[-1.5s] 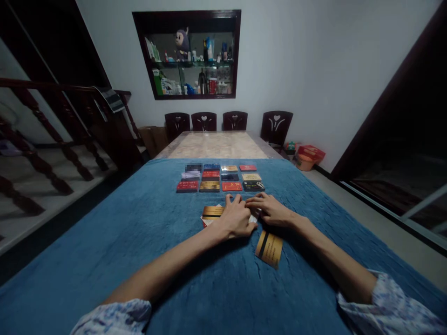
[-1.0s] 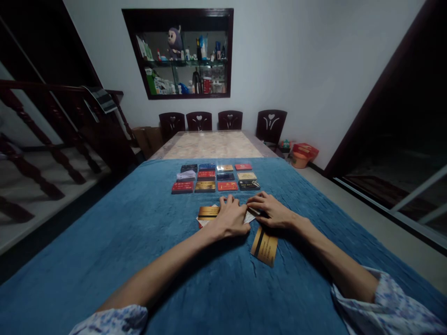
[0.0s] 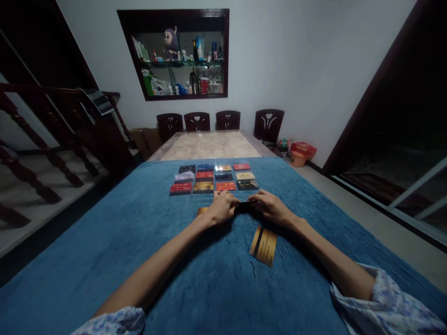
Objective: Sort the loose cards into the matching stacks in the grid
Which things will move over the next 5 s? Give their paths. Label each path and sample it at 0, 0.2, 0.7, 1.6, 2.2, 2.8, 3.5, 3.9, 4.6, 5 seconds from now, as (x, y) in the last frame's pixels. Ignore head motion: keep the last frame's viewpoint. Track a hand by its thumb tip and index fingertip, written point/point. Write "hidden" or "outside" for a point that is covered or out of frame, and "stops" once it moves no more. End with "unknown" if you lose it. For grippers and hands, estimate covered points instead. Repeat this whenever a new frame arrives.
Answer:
black card with pale back: (244, 204) (242, 204) (242, 202) (245, 204) (245, 201) (246, 190) (248, 183) stops
left hand: (235, 206)/(240, 209) (233, 205)/(240, 206) (230, 207)/(239, 197) (239, 213)/(240, 202) (242, 211)/(240, 201) (243, 200)/(243, 188) (242, 190)/(241, 182) stops
right hand: (252, 203)/(246, 203) (252, 203)/(246, 199) (253, 207)/(245, 195) (246, 210)/(242, 195) (247, 207)/(243, 194) (250, 197)/(246, 187) (252, 190)/(250, 179) (253, 191)/(249, 181) (254, 190)/(250, 185) (254, 190)/(250, 184)

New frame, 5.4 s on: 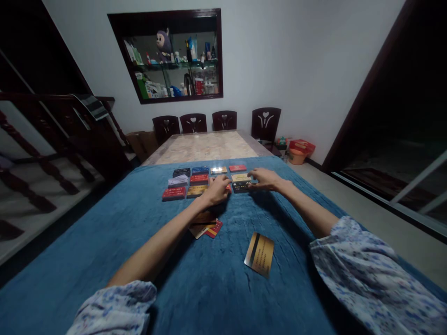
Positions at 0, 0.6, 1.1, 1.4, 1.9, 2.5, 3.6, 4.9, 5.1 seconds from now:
gold card with black stripe: (205, 218) (205, 218) (202, 219) (203, 222) (202, 221) (199, 214) (200, 211) (197, 191) (197, 190)
left hand: (227, 190)/(233, 185) (201, 211)/(206, 207) (192, 226)/(198, 218) (193, 229)/(199, 220) (191, 225)/(198, 223) (188, 218)/(194, 210) (191, 220)/(195, 200) (190, 199)/(194, 191) (190, 199)/(192, 193)
right hand: (249, 187)/(247, 178) (225, 198)/(222, 198) (213, 224)/(209, 215) (215, 230)/(213, 224) (213, 222)/(211, 224) (212, 211)/(206, 208) (212, 215)/(205, 200) (206, 196)/(207, 192) (206, 196)/(206, 192)

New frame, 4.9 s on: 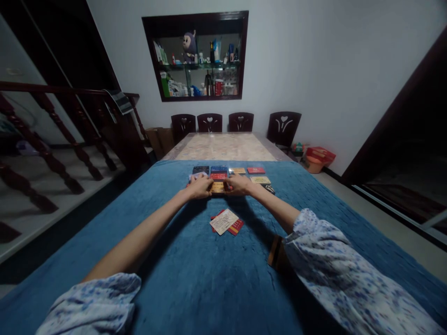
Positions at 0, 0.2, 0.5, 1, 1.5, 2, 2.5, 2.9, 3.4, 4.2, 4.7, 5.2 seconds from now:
cream card with printed text: (223, 221) (223, 221) (223, 221) (223, 221) (223, 221) (223, 221) (223, 221) (223, 224) (224, 223) (224, 219) (222, 212) (221, 207)
left hand: (209, 194)/(213, 188) (209, 194)/(211, 189) (208, 194)/(210, 190) (208, 194)/(211, 190) (208, 194)/(213, 187) (209, 194)/(215, 191) (210, 205)/(215, 202) (217, 220)/(219, 215) (224, 237)/(222, 226) (214, 219)/(218, 221) (210, 211)/(215, 213) (208, 210)/(213, 210)
right hand: (226, 193)/(226, 190) (225, 193)/(225, 190) (226, 193)/(224, 190) (227, 194)/(226, 191) (226, 194)/(227, 188) (232, 186)/(230, 188) (234, 200)/(233, 204) (230, 218)/(228, 215) (232, 224)/(229, 221) (233, 213)/(227, 213) (233, 210)/(232, 214) (232, 206)/(231, 208)

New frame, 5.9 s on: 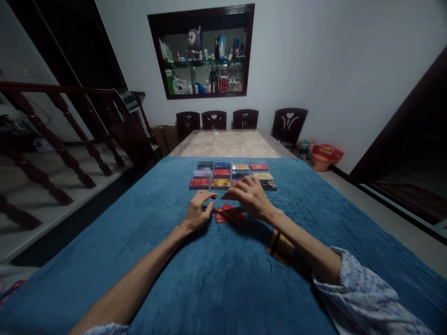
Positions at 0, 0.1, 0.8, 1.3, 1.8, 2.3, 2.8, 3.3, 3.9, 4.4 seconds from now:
cream card with printed text: (229, 195) (226, 198) (222, 204) (223, 202) (222, 201) (225, 200) (234, 193) (250, 179) (259, 172) (263, 172)
left hand: (213, 202)/(218, 197) (216, 203)/(220, 198) (211, 206)/(215, 205) (210, 206)/(217, 198) (213, 208)/(216, 195) (217, 209)/(219, 193) (226, 200)/(229, 188) (242, 185)/(242, 180) (250, 177)/(250, 175) (259, 178)/(257, 174)
right hand: (231, 194)/(226, 193) (229, 197)/(224, 197) (234, 199)/(230, 200) (235, 201)/(229, 195) (234, 204)/(227, 192) (236, 206)/(230, 192) (247, 200)/(241, 188) (262, 184)/(260, 181) (271, 177)/(266, 174) (272, 177)/(267, 173)

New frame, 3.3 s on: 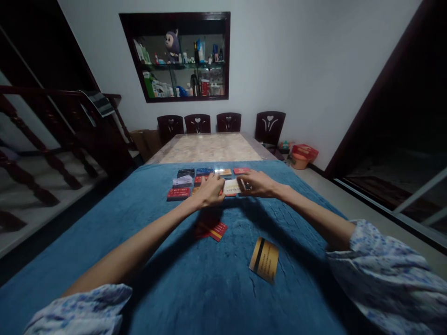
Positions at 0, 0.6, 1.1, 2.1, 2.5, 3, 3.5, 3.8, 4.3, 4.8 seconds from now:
cream card with printed text: (231, 187) (241, 178) (246, 177) (245, 179) stops
left hand: (223, 194)/(224, 188) (233, 184)/(233, 182) (242, 184)/(240, 180) (237, 185)/(239, 185) (237, 184)/(240, 184) (233, 180)/(238, 179) (214, 194)/(221, 196) (204, 211)/(211, 209) (201, 228)/(212, 220) (203, 234)/(210, 225)
right hand: (244, 192)/(242, 188) (253, 183)/(248, 180) (255, 182)/(250, 178) (254, 183)/(250, 183) (255, 183)/(249, 181) (258, 176)/(251, 174) (243, 189)/(239, 191) (231, 207)/(226, 208) (217, 239)/(221, 227) (223, 238)/(222, 230)

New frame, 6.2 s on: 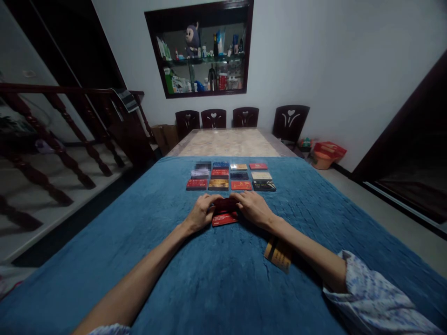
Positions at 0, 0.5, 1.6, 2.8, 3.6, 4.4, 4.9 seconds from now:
red card with gold stripe: (224, 204) (224, 204) (212, 195) (198, 184) stops
left hand: (213, 208)/(223, 200) (213, 207)/(222, 197) (201, 203)/(208, 188) (187, 190)/(195, 185) (188, 189)/(196, 186) (188, 191)/(198, 182) (191, 184)/(196, 178)
right hand: (238, 204)/(230, 198) (238, 206)/(228, 195) (221, 202)/(219, 190) (204, 189)/(206, 184) (205, 189)/(206, 185) (207, 189)/(206, 186) (213, 182)/(211, 179)

